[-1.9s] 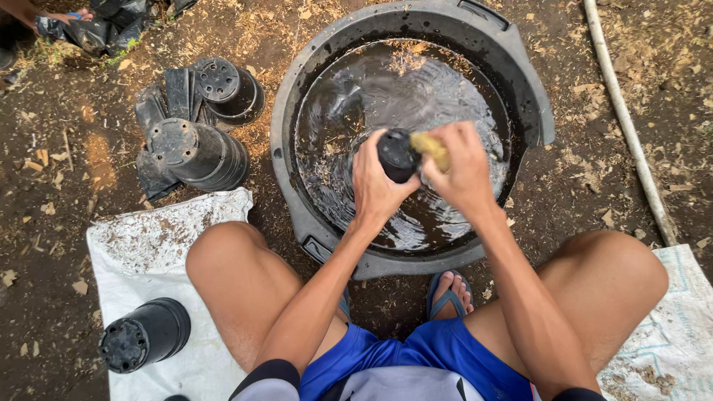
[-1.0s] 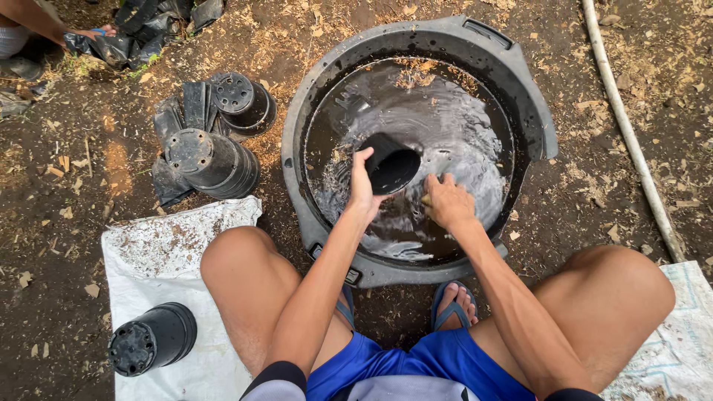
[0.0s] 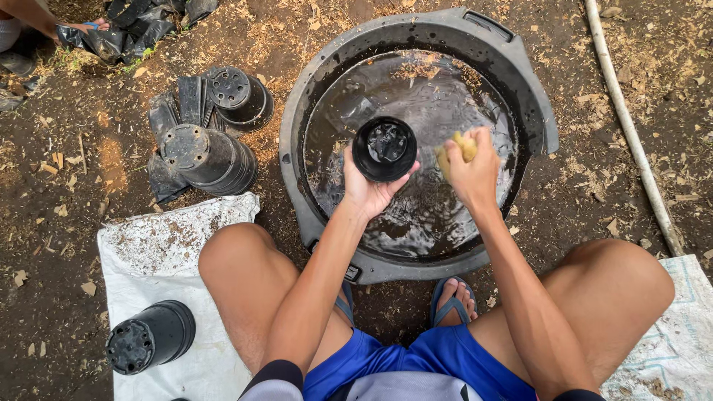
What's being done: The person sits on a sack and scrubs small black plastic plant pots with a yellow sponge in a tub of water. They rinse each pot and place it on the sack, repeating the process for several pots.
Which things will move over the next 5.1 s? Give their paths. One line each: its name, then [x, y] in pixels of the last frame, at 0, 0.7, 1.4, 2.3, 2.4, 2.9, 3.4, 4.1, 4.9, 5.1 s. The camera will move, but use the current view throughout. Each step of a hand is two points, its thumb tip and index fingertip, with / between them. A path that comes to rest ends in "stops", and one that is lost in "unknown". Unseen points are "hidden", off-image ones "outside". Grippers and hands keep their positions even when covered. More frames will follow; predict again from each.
yellow sponge: [457, 150] [430, 170] [407, 183] [408, 189] [418, 182] [510, 141] [504, 145] [507, 143] [504, 144] [501, 144]
small black plastic pot: [384, 149] [413, 166] [414, 161] [403, 166] [397, 160] [415, 163] [406, 183] [419, 164] [390, 138] [412, 147]
left hand: [351, 138]/[405, 140] [405, 156]/[407, 152] [393, 148]/[415, 164] [385, 148]/[405, 144] [374, 141]/[406, 137] [415, 150]/[409, 132] [415, 200]/[398, 168] [437, 184]/[402, 127] [354, 132]/[401, 138] [403, 139]/[391, 126]
right hand: [451, 140]/[466, 142] [421, 171]/[415, 157] [411, 185]/[403, 169] [405, 183]/[405, 175] [430, 174]/[425, 162] [533, 137]/[534, 121] [523, 140]/[526, 126] [526, 138]/[533, 121] [522, 139]/[528, 121] [519, 138]/[525, 121]

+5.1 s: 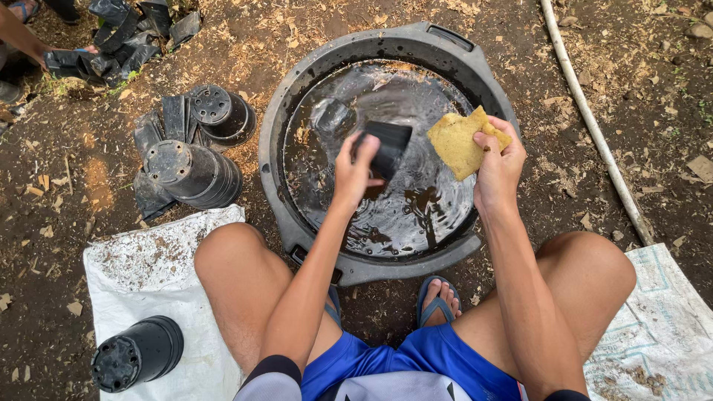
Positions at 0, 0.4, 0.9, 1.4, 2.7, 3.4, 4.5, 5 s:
yellow sponge: [462, 141] [456, 140] [413, 170] [407, 171] [378, 202] [384, 202] [420, 200] [413, 168]
small black plastic pot: [383, 149] [349, 140] [105, 242] outside stops
small black plastic pot: [335, 115] [335, 115] [335, 115] [335, 115] [326, 116] [345, 130] [390, 181] [393, 169]
small black plastic pot: [325, 114] [325, 114] [325, 114] [325, 114] [311, 119] [332, 138] [365, 173] [363, 162]
left hand: [372, 141]/[364, 131] [353, 144]/[306, 125] [62, 293]/[7, 307] outside [324, 142]/[308, 143] [323, 138]/[325, 148] [356, 165]/[364, 168] [348, 151]/[358, 157]
right hand: [478, 135]/[482, 119] [470, 134]/[473, 119] [426, 157]/[410, 154] [402, 172]/[408, 154] [375, 208]/[380, 193] [382, 211]/[387, 193] [392, 179]/[402, 172] [389, 178]/[410, 156]

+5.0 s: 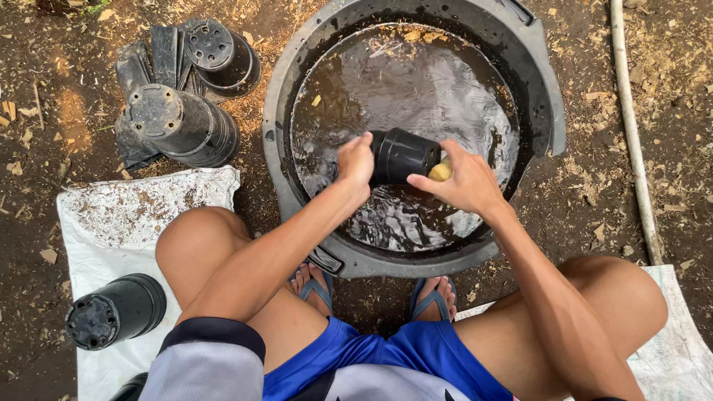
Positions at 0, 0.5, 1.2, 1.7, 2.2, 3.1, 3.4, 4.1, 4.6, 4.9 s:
yellow sponge: [441, 170] [453, 167] [439, 184] [438, 175] [454, 171] [444, 138] [420, 131] [413, 142] [437, 134] [411, 156]
small black plastic pot: [412, 158] [428, 142] [418, 170] [426, 164] [389, 162] [408, 149] [403, 153] [402, 162] [417, 159] [400, 163]
small black plastic pot: [385, 156] [353, 118] [365, 99] [416, 36] stops
left hand: [366, 132]/[376, 139] [335, 108]/[331, 111] [363, 129]/[365, 117] [402, 193]/[425, 136] [387, 189]/[395, 140] [415, 175]/[410, 117] [414, 173]/[405, 121] [408, 182]/[405, 132] [419, 183]/[420, 134] [410, 179]/[413, 125]
right hand: [413, 179]/[439, 153] [429, 175]/[460, 128] [421, 196]/[442, 154] [416, 189]/[436, 138] [444, 162]/[465, 137] [441, 146]/[468, 109] [415, 143]/[432, 127] [405, 153]/[414, 142] [425, 140]/[439, 132] [410, 162]/[419, 147]

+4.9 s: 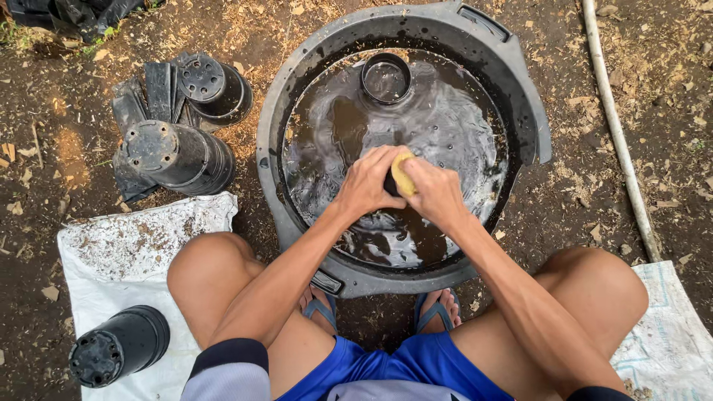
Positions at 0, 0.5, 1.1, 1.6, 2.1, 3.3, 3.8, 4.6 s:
yellow sponge: [403, 173] [404, 167] [422, 172] [428, 149] [436, 134] [436, 140] [416, 147] [453, 134]
small black plastic pot: [393, 180] [398, 168] [380, 183] [390, 164] [400, 155] [399, 159] [392, 149] [413, 154]
left hand: [404, 194]/[403, 143] [412, 190]/[405, 142] [382, 202]/[374, 149] [393, 151]/[380, 143] [409, 137]/[381, 117] [406, 140]/[378, 120] [401, 133]/[374, 120] [409, 137]/[388, 123]
right hand: [403, 178]/[410, 164] [402, 172]/[413, 161] [418, 185]/[431, 155] [426, 147]/[435, 142] [426, 130]/[438, 129] [426, 139]/[436, 136] [418, 146]/[426, 136] [446, 127]/[451, 128]

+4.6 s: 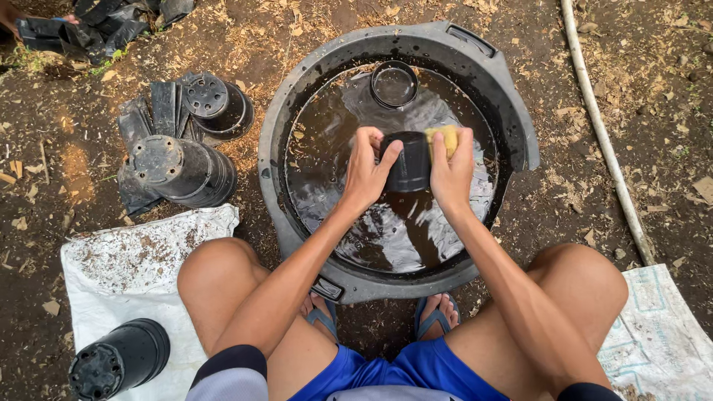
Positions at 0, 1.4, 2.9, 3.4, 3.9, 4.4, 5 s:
yellow sponge: [443, 141] [433, 145] [428, 146] [405, 155] [418, 153] [438, 138] [442, 132]
small black plastic pot: [405, 162] [397, 160] [394, 151] [382, 159] [387, 158] [402, 152] [409, 167]
left hand: [401, 145]/[380, 133] [391, 137]/[379, 135] [414, 154]/[388, 126] [394, 142]/[382, 135] [397, 140]/[388, 129] [400, 137]/[385, 116] [432, 190]/[400, 122]
right hand: [436, 135]/[441, 136] [425, 143]/[436, 138] [427, 142]/[432, 141] [410, 158]/[420, 146] [424, 159]/[431, 144] [436, 146]/[445, 133] [440, 136]/[444, 128]

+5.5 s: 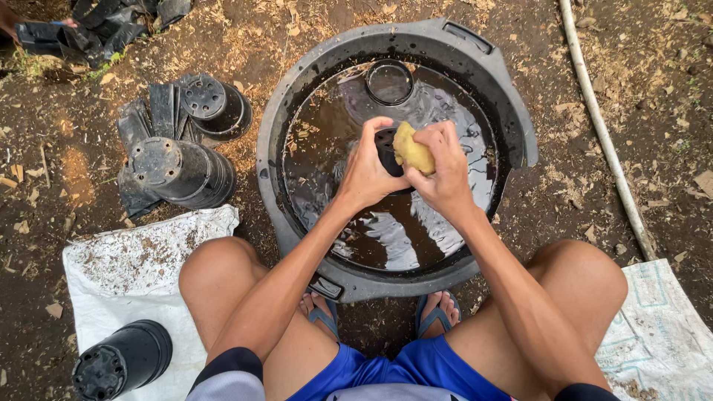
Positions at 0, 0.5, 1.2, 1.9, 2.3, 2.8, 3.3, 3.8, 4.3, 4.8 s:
yellow sponge: [412, 149] [397, 187] [444, 139] [408, 169] [388, 185] [396, 160] [384, 177] [371, 184] [413, 169] [421, 147]
small black plastic pot: [391, 154] [374, 127] [368, 130] [387, 161] [392, 157] [394, 148] [390, 155] [385, 161] [354, 135] [372, 151]
left hand: [417, 176]/[387, 117] [361, 113]/[362, 105] [328, 112]/[375, 119] [374, 135]/[385, 154] [370, 137]/[381, 157] [369, 137]/[385, 149] [372, 140]/[395, 150] [355, 132]/[381, 148] [318, 115]/[368, 126] [343, 134]/[378, 144]
right hand: [412, 161]/[421, 137] [400, 197]/[401, 173] [450, 127]/[445, 128] [397, 171]/[396, 161] [390, 159]/[388, 170] [388, 163]/[386, 147] [381, 163]/[379, 166] [378, 195]/[365, 178] [414, 180]/[419, 167] [429, 134]/[420, 133]

